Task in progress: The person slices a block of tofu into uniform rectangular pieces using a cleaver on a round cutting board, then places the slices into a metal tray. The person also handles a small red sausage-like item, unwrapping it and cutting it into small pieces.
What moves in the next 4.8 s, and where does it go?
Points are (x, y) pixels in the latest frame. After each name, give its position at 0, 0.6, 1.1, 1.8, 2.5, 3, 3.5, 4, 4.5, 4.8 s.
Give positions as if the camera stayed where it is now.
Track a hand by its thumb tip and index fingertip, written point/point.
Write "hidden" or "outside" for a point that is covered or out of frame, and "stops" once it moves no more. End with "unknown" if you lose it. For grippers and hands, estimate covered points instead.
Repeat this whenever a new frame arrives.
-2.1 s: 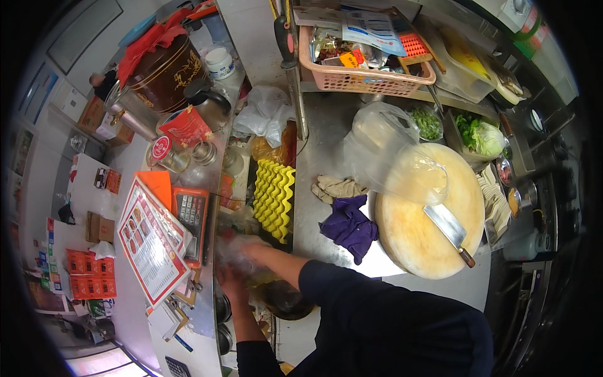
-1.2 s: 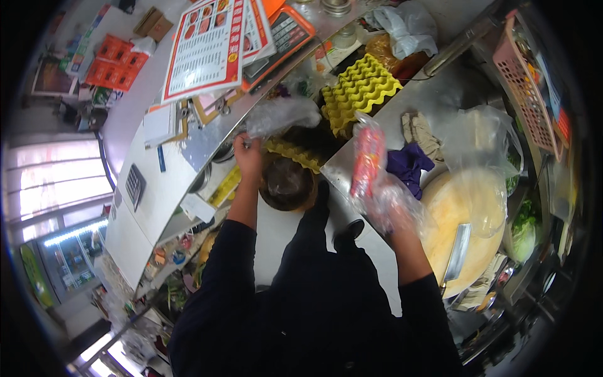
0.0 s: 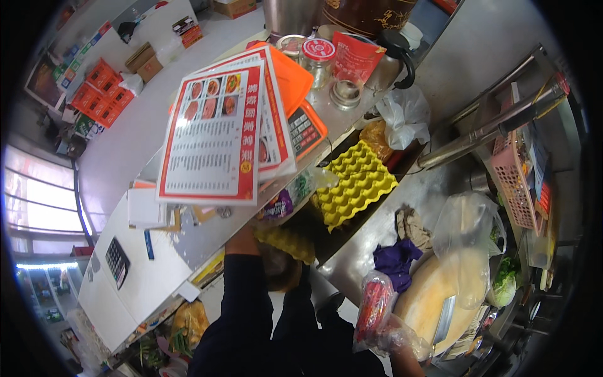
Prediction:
clear bag of red sausages: (375, 311) (371, 302) (396, 312) (438, 328) (400, 334) (393, 335) (395, 337) (396, 336) (408, 330) (396, 338)
left hand: (242, 180)/(238, 179) (243, 197)/(234, 192) (288, 244)/(274, 227) (434, 302)/(441, 298) (403, 323)/(400, 305) (380, 306)/(383, 306) (389, 305)/(391, 309) (400, 321)/(399, 304) (410, 329)/(410, 306) (398, 345)/(399, 319)
right hand: (379, 329)/(370, 315) (377, 319)/(366, 303) (401, 332)/(392, 325) (447, 354)/(456, 345) (388, 358)/(395, 339) (404, 352)/(409, 348) (403, 358)/(407, 354) (398, 353)/(400, 344) (397, 353)/(402, 347) (378, 356)/(383, 348)

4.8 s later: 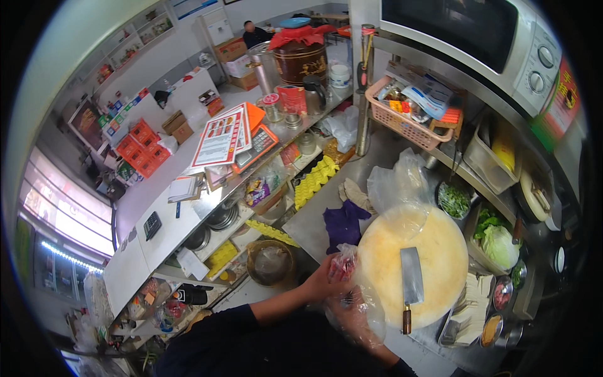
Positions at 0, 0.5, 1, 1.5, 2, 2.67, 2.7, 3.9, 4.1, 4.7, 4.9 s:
clear bag of red sausages: (345, 278) (326, 280) (299, 272) (279, 265) (276, 257) (268, 261) (269, 262) (267, 259) (261, 254) (259, 252) (265, 258)
left hand: (347, 285)/(344, 258) (330, 285)/(336, 272) (302, 272)/(308, 264) (282, 250)/(289, 247) (270, 234)/(278, 234) (261, 231)/(267, 236) (261, 231)/(268, 236) (261, 234)/(268, 235) (251, 230)/(261, 233) (251, 230)/(264, 232) (260, 239)/(266, 237)
right hand: (329, 298)/(334, 291) (317, 301)/(328, 290) (288, 287)/(303, 283) (278, 282)/(286, 274) (277, 283)/(284, 274) (266, 285)/(275, 275) (267, 286)/(277, 275) (275, 280)/(279, 269) (274, 281)/(279, 270) (266, 276)/(276, 272) (266, 278)/(279, 277)

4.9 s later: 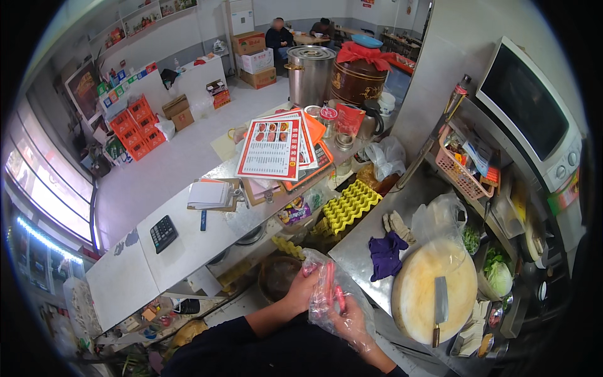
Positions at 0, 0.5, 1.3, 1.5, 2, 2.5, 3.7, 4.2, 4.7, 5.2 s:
clear bag of red sausages: (324, 287) (324, 291) (327, 293) (326, 294) (329, 294) (328, 294) (327, 298) (324, 304) (335, 301) (331, 302)
single red sausage stick: (340, 299) (337, 302) (338, 304) (337, 303) (338, 301) (338, 302) (340, 302) (333, 311) (346, 307) (346, 310)
left hand: (322, 268)/(326, 266) (329, 278)/(327, 270) (329, 277)/(331, 276) (328, 277)/(331, 276) (333, 283)/(336, 281) (331, 283)/(335, 282) (326, 284)/(323, 275) (324, 287)/(321, 281) (338, 302)/(333, 281) (333, 298)/(333, 278)
right hand: (325, 309)/(336, 306) (321, 312)/(329, 300) (324, 316)/(324, 310) (322, 316)/(324, 309) (324, 314)/(327, 304) (324, 315)/(324, 306) (327, 308)/(327, 307) (330, 316)/(331, 307) (339, 315)/(346, 307) (333, 318)/(336, 311)

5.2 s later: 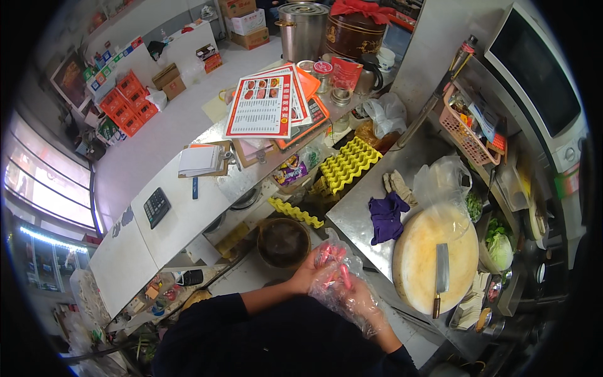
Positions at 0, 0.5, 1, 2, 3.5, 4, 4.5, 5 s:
single red sausage stick: (346, 276) (352, 266) (330, 281) (335, 274) (340, 272) (342, 272) (337, 275) (330, 276)
left hand: (332, 264)/(332, 243) (329, 247)/(335, 233) (328, 247)/(332, 245) (330, 253)/(324, 241) (315, 241)/(332, 252) (318, 241)/(339, 255) (326, 247)/(341, 257) (319, 242)/(334, 250)
right hand: (333, 286)/(336, 278) (343, 273)/(335, 280) (330, 286)/(335, 283) (332, 280)/(334, 269) (326, 280)/(328, 266) (329, 278)/(331, 266) (328, 285)/(333, 266) (321, 285)/(333, 268)

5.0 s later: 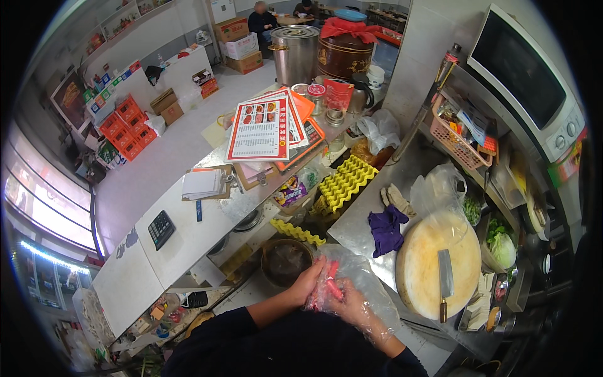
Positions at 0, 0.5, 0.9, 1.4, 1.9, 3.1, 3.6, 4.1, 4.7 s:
clear bag of red sausages: (325, 284) (316, 260) (309, 189) stops
single red sausage stick: (334, 289) (353, 297) (382, 320) (421, 314) (404, 305) (415, 283) stops
cleaver with wooden handle: (446, 277) (446, 277) (446, 277) (446, 277) (446, 277) (440, 306) (442, 301) (440, 296) (463, 299)
left hand: (322, 258)/(337, 265) (311, 252)/(320, 253) (281, 191)/(282, 192) (287, 201)/(282, 195) (401, 297)/(405, 292) (403, 286)/(410, 281) stops
right hand: (326, 298)/(337, 282) (345, 302)/(348, 294) (376, 324)/(376, 318) (409, 321)/(410, 311) (406, 315)/(411, 307) (424, 336)/(431, 320) (419, 336)/(428, 317) (414, 331)/(424, 312) (431, 333)/(441, 316)

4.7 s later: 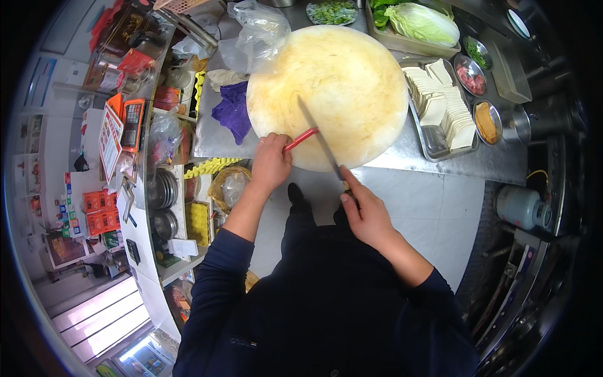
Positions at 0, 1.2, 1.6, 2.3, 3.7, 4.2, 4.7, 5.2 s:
single red sausage stick: (301, 139) (312, 136) (311, 135) (299, 169) (207, 247) (152, 221) (114, 224) (114, 232)
cleaver with wooden handle: (318, 135) (337, 137) (334, 130) (327, 108) (204, 184) stops
left hand: (289, 150)/(291, 142) (307, 141)/(312, 129) (308, 141)/(311, 131) (300, 176)/(299, 170) (209, 252)/(215, 241) (148, 226)/(153, 212) (116, 231)/(113, 215) (117, 238)/(118, 228)
right hand: (344, 197)/(344, 166) (357, 191)/(353, 161) (355, 182)/(353, 155) (341, 152)/(340, 138) (209, 245)/(216, 249) (180, 237)/(186, 243) (140, 228)/(120, 222) (116, 230)/(105, 228)

